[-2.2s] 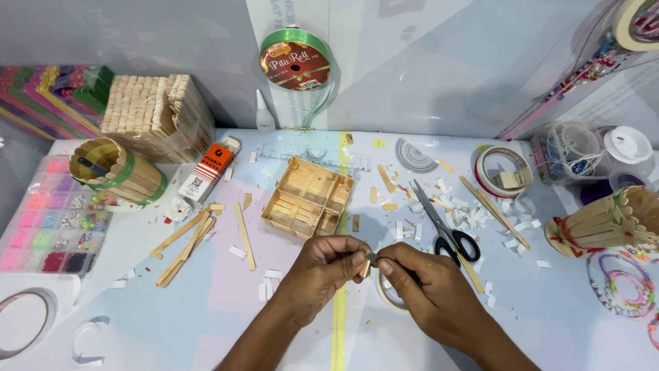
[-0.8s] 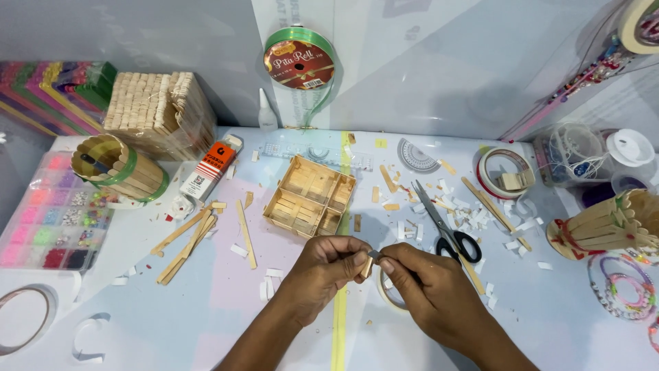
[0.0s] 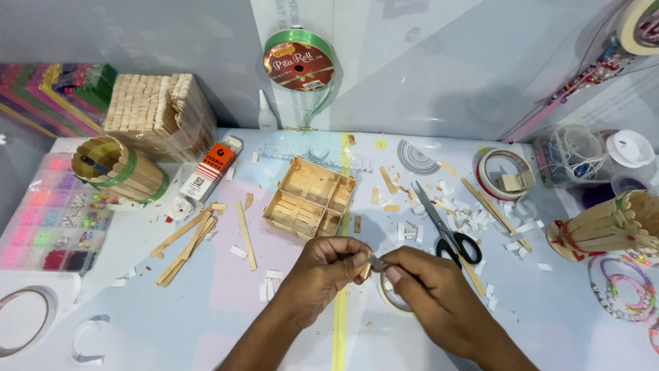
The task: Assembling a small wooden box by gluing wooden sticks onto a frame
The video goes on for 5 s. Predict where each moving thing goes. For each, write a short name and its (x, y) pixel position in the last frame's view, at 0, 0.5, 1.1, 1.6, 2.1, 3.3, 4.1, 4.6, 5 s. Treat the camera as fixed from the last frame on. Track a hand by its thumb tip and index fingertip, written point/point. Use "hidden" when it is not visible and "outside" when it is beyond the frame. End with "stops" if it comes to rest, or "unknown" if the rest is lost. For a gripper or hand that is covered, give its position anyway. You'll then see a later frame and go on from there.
small wooden stick piece: (366, 270) (365, 266) (364, 266) (364, 268) (365, 272) (367, 247) (382, 270) (384, 275) (381, 270)
yellow utility knife: (404, 275) (402, 271) (402, 272) (402, 274) (403, 277) (404, 266) (416, 274) (417, 275) (427, 280)
left hand: (367, 258)/(373, 256) (366, 256)/(373, 253) (365, 257)/(372, 254) (367, 259)/(374, 256) (367, 263)/(374, 261) (364, 244)/(364, 247) (373, 258)/(384, 248) (385, 271)/(387, 259) (373, 262)/(387, 257)
right hand: (390, 271)/(375, 279) (386, 267)/(378, 276) (383, 269)/(375, 280) (385, 271)/(377, 282) (385, 273)/(384, 290) (370, 265)/(373, 265) (384, 276)/(388, 274) (385, 280)/(387, 278) (389, 276)/(389, 267)

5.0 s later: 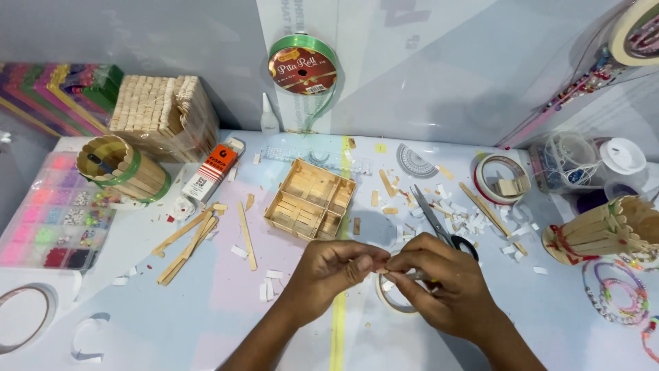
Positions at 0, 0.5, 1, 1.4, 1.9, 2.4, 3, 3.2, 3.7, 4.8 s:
small wooden stick piece: (379, 270) (382, 275) (377, 277) (374, 285) (368, 272) (365, 265) stops
yellow utility knife: (424, 280) (422, 282) (423, 286) (428, 298) (427, 280) (413, 273) stops
left hand: (371, 262)/(385, 257) (381, 276)/(395, 269) (375, 271)/(382, 271) (376, 281)/(381, 276) (367, 269)/(372, 271) (362, 265)/(366, 263) (364, 263)/(369, 262) stops
right hand: (387, 276)/(387, 267) (392, 277)/(390, 267) (395, 277)/(386, 273) (395, 284)/(379, 276) (386, 279)/(396, 239) (372, 280)/(386, 261) (373, 273)/(385, 257) (373, 272)/(385, 257) (374, 270)/(386, 255) (376, 269)/(387, 251)

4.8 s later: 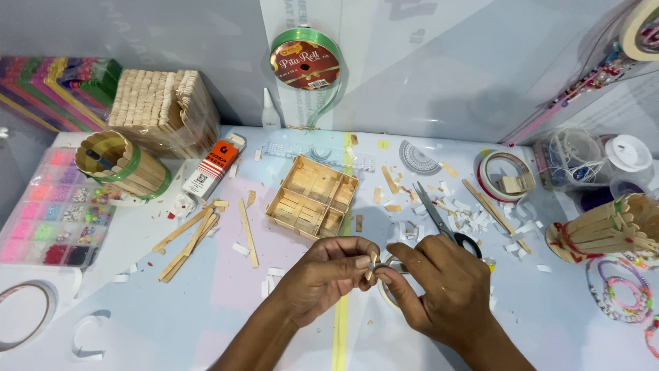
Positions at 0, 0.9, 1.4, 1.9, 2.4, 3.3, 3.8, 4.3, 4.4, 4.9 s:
small wooden stick piece: (372, 264) (382, 285) (372, 249) (374, 246) (376, 251) (370, 247) (372, 249) (374, 254) (376, 261) (369, 246)
yellow utility knife: (418, 267) (421, 260) (436, 246) (426, 250) (426, 252) (414, 258) (414, 256) (416, 255) (418, 254) (425, 251)
left hand: (369, 262)/(377, 261) (385, 284)/(391, 276) (371, 247)/(372, 248) (371, 247)/(371, 247) (373, 252)/(374, 249) (365, 250)/(369, 239) (367, 251)/(370, 240) (368, 252)/(372, 241) (374, 257)/(377, 250) (365, 245)/(366, 241)
right hand: (381, 268)/(392, 250) (391, 253)/(396, 240) (422, 237)/(396, 243) (385, 249)/(378, 248) (384, 254)/(380, 232) (380, 259)/(385, 249) (384, 256)/(386, 244) (386, 255)/(386, 242) (388, 251)/(391, 238) (394, 250)/(391, 229)

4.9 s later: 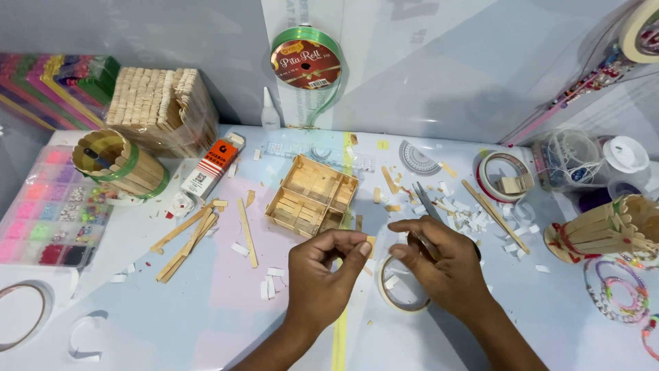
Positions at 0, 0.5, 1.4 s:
small wooden stick piece: (370, 245) (371, 245) (381, 254)
yellow utility knife: (425, 250) (422, 262) (425, 277)
left hand: (365, 245)/(366, 241) (367, 244)/(369, 241) (373, 247)/(389, 248)
right hand: (394, 250)/(392, 229) (370, 266)/(379, 231) (380, 264)/(387, 236)

